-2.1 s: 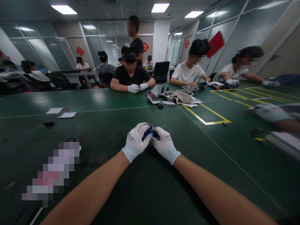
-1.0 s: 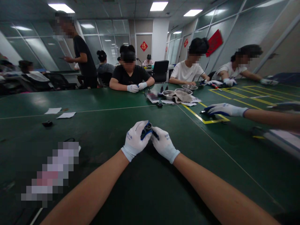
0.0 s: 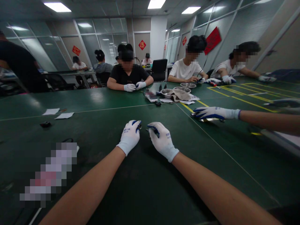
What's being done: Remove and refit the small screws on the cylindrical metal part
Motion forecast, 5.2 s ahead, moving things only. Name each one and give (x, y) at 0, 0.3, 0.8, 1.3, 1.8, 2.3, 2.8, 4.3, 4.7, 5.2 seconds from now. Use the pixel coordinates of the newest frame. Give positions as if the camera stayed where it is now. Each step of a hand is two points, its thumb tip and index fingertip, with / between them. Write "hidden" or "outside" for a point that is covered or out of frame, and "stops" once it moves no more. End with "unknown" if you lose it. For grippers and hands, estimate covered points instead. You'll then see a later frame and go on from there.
black cylindrical part with metal rim: (139, 126) (140, 124) (142, 118) (142, 115) (142, 111) (141, 108) (141, 94) hidden hidden hidden
black cylindrical part with metal rim: hidden (198, 114) (198, 114) (198, 114) (198, 114) (197, 114) (196, 115) (164, 130) (164, 133) (162, 133)
left hand: (137, 129)/(140, 122) (137, 128)/(139, 121) (145, 124)/(141, 116) (141, 120)/(140, 118) (144, 117)/(143, 115) (142, 111)/(142, 108) (144, 127)/(146, 123) (160, 132)/(163, 128) (162, 135)/(164, 136) (162, 134)/(160, 136)
right hand: (150, 129)/(147, 127) (150, 129)/(147, 128) (159, 120)/(158, 121) (181, 114)/(180, 114) (211, 113)/(211, 113) unknown

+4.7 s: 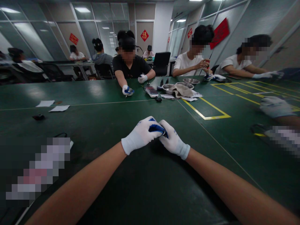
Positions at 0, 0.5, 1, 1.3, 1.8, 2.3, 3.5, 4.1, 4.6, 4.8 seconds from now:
black cylindrical part with metal rim: (164, 132) (162, 131) (163, 127) (163, 128) (164, 129) (164, 133) (166, 128) (165, 126) (161, 129) (163, 132)
left hand: (161, 132)/(163, 134) (161, 132)/(159, 133) (144, 127)/(148, 122) (146, 128)/(146, 127) (158, 127)/(161, 123) (162, 135)/(164, 135) (148, 127)/(152, 122) (149, 126)/(150, 125) (159, 129)/(161, 126) (161, 132)/(161, 131)
right hand: (158, 134)/(160, 134) (156, 134)/(159, 134) (160, 131)/(160, 127) (157, 131)/(159, 127) (154, 131)/(160, 130) (155, 136)/(159, 132) (158, 130)/(163, 129) (156, 127)/(162, 127) (156, 134)/(159, 132) (155, 136)/(158, 133)

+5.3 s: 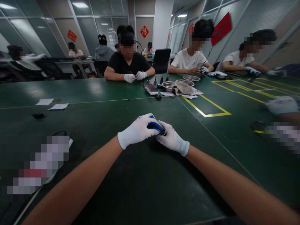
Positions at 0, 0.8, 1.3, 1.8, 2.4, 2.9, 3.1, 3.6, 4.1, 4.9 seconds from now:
black cylindrical part with metal rim: (163, 132) (162, 133) (162, 133) (166, 125) (179, 119) (172, 124) (173, 123) (168, 123) (167, 123) (166, 121)
small black insert piece: hidden hidden hidden (152, 123) (163, 126) (134, 109) (124, 103) (127, 92) (132, 88) (132, 88)
left hand: (159, 132)/(160, 131) (160, 135)/(159, 136) (160, 135)/(158, 135) (156, 124)/(156, 120) (163, 130)/(166, 125) (134, 110)/(133, 109) (126, 105)/(123, 104) (127, 93)/(120, 89) (140, 99)/(134, 97) (150, 119)/(151, 117)
right hand: (155, 136)/(158, 133) (151, 138)/(149, 132) (151, 139)/(148, 132) (157, 128)/(160, 126) (175, 113)/(175, 116) (166, 118)/(171, 120) (163, 121)/(166, 123) (157, 120)/(160, 123) (156, 121)/(159, 124) (157, 118)/(159, 120)

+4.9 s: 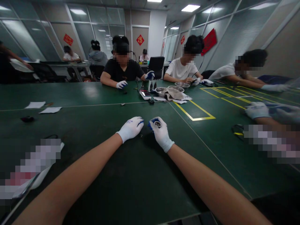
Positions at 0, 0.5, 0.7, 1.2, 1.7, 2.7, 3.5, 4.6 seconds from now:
black cylindrical part with metal rim: (157, 124) (149, 123) (145, 123) (135, 117) (135, 117) (135, 117) (132, 116) (133, 117)
small metal clip: hidden hidden hidden hidden hidden (163, 122) (185, 120) (185, 120)
left hand: (143, 123)/(144, 121) (144, 129)/(144, 120) (145, 129)/(144, 121) (136, 122)/(131, 114) (136, 121)/(131, 114) (136, 121)/(133, 114) (134, 120)/(129, 114) (134, 120)/(130, 114)
right hand: (149, 122)/(151, 124) (150, 117)/(149, 117) (146, 120)/(145, 113) (141, 126)/(139, 125) (141, 130)/(139, 128) (164, 121)/(163, 121) (139, 136)/(137, 124) (155, 128)/(157, 119)

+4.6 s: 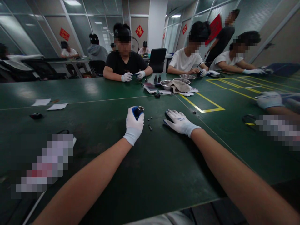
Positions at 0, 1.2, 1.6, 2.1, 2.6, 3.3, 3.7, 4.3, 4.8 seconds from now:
black cylindrical part with metal rim: (140, 110) (139, 110) (140, 110) (141, 111) (142, 111) (145, 112) (153, 116) stops
left hand: (142, 113)/(137, 108) (142, 113)/(137, 108) (142, 114)/(138, 109) (143, 114)/(140, 109) (143, 115)/(140, 109) (146, 117)/(144, 109) (152, 122)/(153, 111) (152, 123)/(155, 113) (151, 124)/(154, 115)
right hand: (162, 121)/(164, 113) (163, 116)/(161, 109) (159, 119)/(161, 112) (172, 113)/(173, 107) (159, 125)/(156, 124) (155, 123)/(152, 120) (151, 124)/(150, 111) (154, 124)/(150, 108) (153, 123)/(153, 105)

